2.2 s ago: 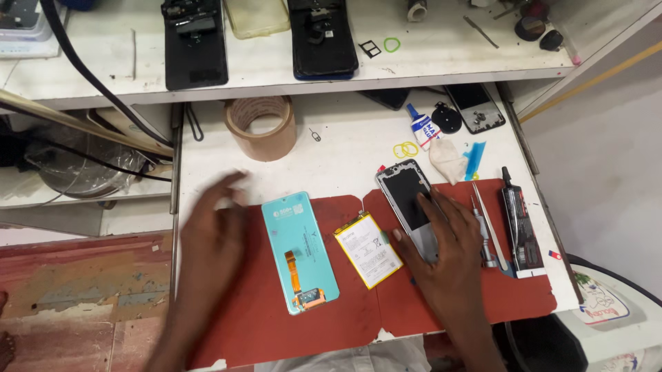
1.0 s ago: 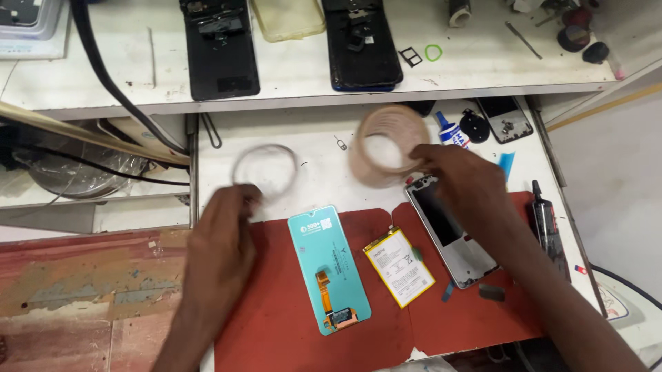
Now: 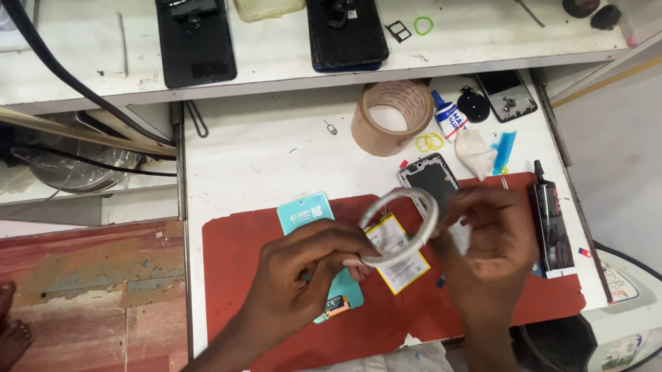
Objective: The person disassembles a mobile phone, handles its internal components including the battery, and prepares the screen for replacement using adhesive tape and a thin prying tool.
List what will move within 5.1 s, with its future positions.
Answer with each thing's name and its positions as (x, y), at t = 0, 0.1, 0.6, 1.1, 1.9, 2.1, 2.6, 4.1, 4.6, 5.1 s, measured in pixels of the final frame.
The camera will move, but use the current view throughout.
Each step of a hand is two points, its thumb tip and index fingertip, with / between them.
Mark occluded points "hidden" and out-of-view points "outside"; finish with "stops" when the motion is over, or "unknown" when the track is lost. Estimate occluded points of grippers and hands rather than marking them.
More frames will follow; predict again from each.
teal phone screen with orange flex cable: (329, 263) (329, 263) (325, 254) (324, 253) (291, 272) (292, 271) (323, 242) (324, 233) stops
thin white adhesive tape roll: (398, 226) (417, 239) (475, 226) (396, 241) (430, 232) (425, 239) (567, 147) (437, 224) (432, 256) (432, 275)
yellow-edged white phone battery: (397, 256) (397, 256) (397, 256) (397, 256) (385, 257) (386, 265) (510, 170) (465, 167) stops
left hand: (343, 253)/(366, 251) (362, 250)/(381, 252) (290, 206)/(290, 189) (297, 196)/(295, 188) (244, 236)/(251, 228) (241, 235)/(254, 228) (263, 224)/(270, 218) (347, 252)/(345, 230) (391, 271)/(388, 248) (390, 277)/(395, 263)
right hand: (430, 225)/(451, 197) (454, 216)/(467, 190) (478, 234)/(480, 201) (341, 322)/(347, 253) (374, 280)/(405, 235) (374, 275)/(396, 248) (527, 160)/(534, 156) (474, 213)/(461, 201) (430, 263)/(435, 233) (425, 270)/(423, 247)

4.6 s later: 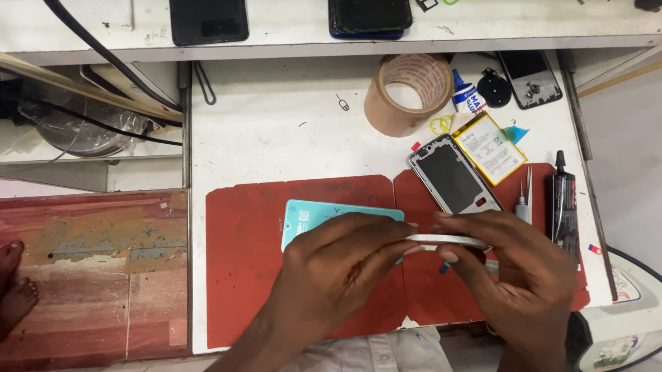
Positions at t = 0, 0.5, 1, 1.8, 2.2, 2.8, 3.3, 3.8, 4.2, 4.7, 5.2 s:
teal phone screen with orange flex cable: (331, 212) (331, 212) (331, 212) (363, 226) (366, 224) (357, 230) (358, 228) (357, 226) (362, 220) stops
thin white adhesive tape roll: (447, 242) (445, 261) (471, 264) (492, 257) (470, 252) (469, 256) (456, 247) (451, 249) (428, 264) (411, 273) (433, 256)
left hand: (402, 254)/(401, 231) (399, 261)/(406, 247) (400, 261)/(399, 232) (356, 259)/(368, 184) (362, 262)/(383, 193) (323, 199)/(387, 201) (294, 204)/(295, 196) (294, 243)/(291, 229) (303, 247)/(306, 222) (373, 276)/(367, 268) (369, 251)/(367, 252)
right hand: (443, 249)/(451, 219) (436, 256)/(436, 232) (455, 260)/(453, 241) (477, 246)/(480, 234) (447, 244)/(449, 228) (446, 249)/(448, 235) (437, 238)/(434, 224) (437, 238)/(433, 226) (409, 260)/(410, 242) (392, 276)/(396, 253) (418, 262)/(423, 242)

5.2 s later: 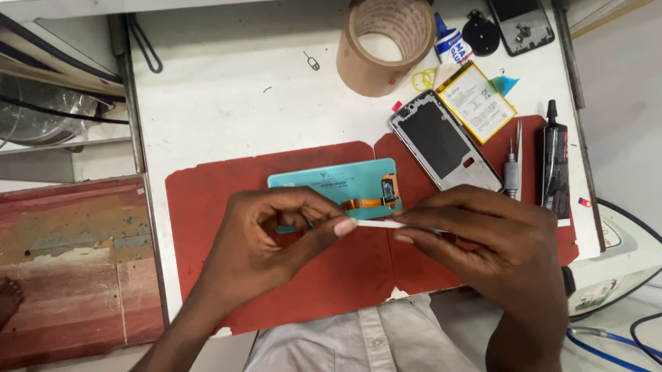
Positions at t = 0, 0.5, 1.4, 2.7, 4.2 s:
teal phone screen with orange flex cable: (335, 190) (335, 190) (324, 194) (323, 197) (318, 201)
thin white adhesive tape roll: (419, 226) (438, 209) (378, 191) (362, 202) (363, 206)
left hand: (346, 226)/(344, 227) (228, 203)/(220, 177) (278, 223)/(271, 177) (283, 232)/(269, 180) (285, 227)/(276, 187)
right hand: (402, 233)/(407, 211) (421, 199)/(427, 180) (351, 177)/(350, 164) (323, 183)/(322, 170) (324, 183)/(324, 171)

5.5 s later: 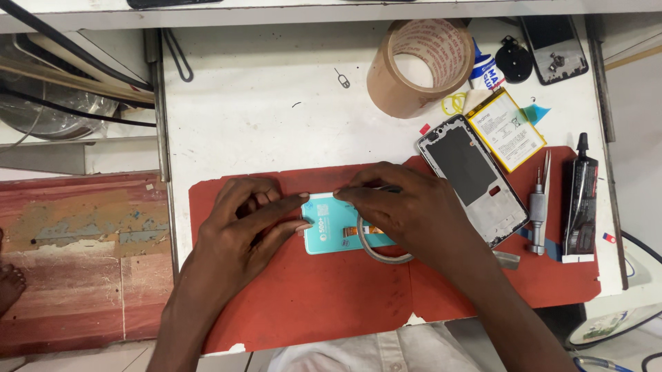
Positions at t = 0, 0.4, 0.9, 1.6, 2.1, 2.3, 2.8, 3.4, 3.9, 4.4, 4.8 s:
thin white adhesive tape roll: (390, 227) (389, 228) (390, 227) (389, 230) (390, 230) (390, 231) (392, 232) (414, 225) (415, 225) (415, 228) (428, 220)
left hand: (303, 232)/(300, 203) (302, 232)/(299, 203) (302, 231)/(299, 202) (302, 230)/(299, 203) (303, 230)/(299, 203) (311, 234)/(316, 197) (308, 233)/(308, 198) (307, 239)/(308, 199) (307, 239)/(308, 199) (330, 238)/(334, 199) (310, 240)/(317, 199)
right hand: (361, 213)/(346, 195) (360, 214)/(345, 195) (362, 216)/(344, 194) (359, 215)/(345, 193) (363, 217)/(346, 195) (361, 217)/(344, 195) (355, 215)/(347, 197) (377, 215)/(364, 196) (379, 212)/(364, 194) (381, 216)/(368, 197) (392, 207)/(379, 196)

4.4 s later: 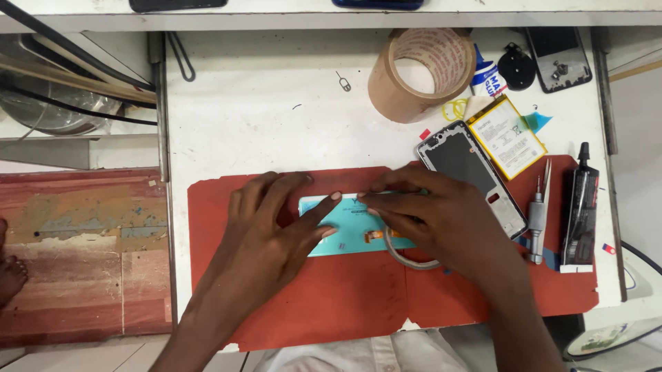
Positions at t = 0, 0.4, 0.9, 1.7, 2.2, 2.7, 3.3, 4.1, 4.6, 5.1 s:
thin white adhesive tape roll: (416, 232) (429, 225) (431, 225) (438, 226) (434, 225) (434, 225) (434, 227) (446, 226) stops
left hand: (330, 239)/(336, 201) (310, 241)/(318, 200) (315, 239)/(323, 200) (340, 268)/(351, 195) (336, 261)/(347, 194) (335, 262)/(347, 196) (350, 280)/(370, 193) (346, 258)/(370, 195) (346, 259)/(370, 197) (358, 277)/(376, 192)
right hand: (382, 219)/(370, 200) (393, 211)/(381, 199) (395, 212)/(383, 198) (412, 218)/(396, 198) (416, 226)/(392, 202) (415, 224)/(393, 200) (410, 225)/(390, 201) (432, 227)/(411, 202) (429, 224)/(410, 202) (427, 222)/(408, 200)

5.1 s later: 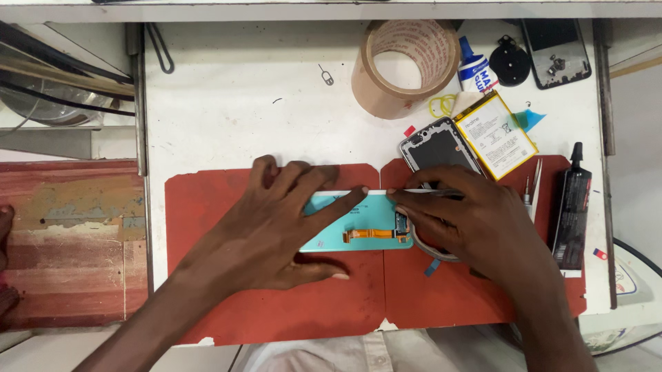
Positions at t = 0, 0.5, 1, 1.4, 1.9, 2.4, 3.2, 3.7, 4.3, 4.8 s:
teal phone screen with orange flex cable: (353, 221) (353, 223) (347, 227) (358, 235) (352, 234) (348, 231) (347, 232) (345, 230) (347, 223) (347, 223)
thin white adhesive tape roll: (440, 225) (445, 227) (447, 230) (455, 232) (451, 231) (448, 233) (450, 247) (488, 262) (485, 267) (478, 269)
left hand: (343, 277)/(362, 190) (346, 265)/(370, 192) (334, 202)/(336, 189) (405, 195)/(375, 202) (404, 199)/(379, 202) (404, 200)/(380, 204) (402, 201)/(382, 206) (402, 200)/(378, 201) (381, 157)/(377, 161) (304, 182)/(355, 162)
right hand: (417, 221)/(398, 198) (418, 221)/(408, 200) (428, 205)/(429, 181) (434, 205)/(443, 187) (429, 202)/(439, 189) (426, 203)/(436, 190) (422, 220)/(429, 205) (464, 237)/(479, 221) (464, 255)/(472, 237) (465, 262)/(468, 247)

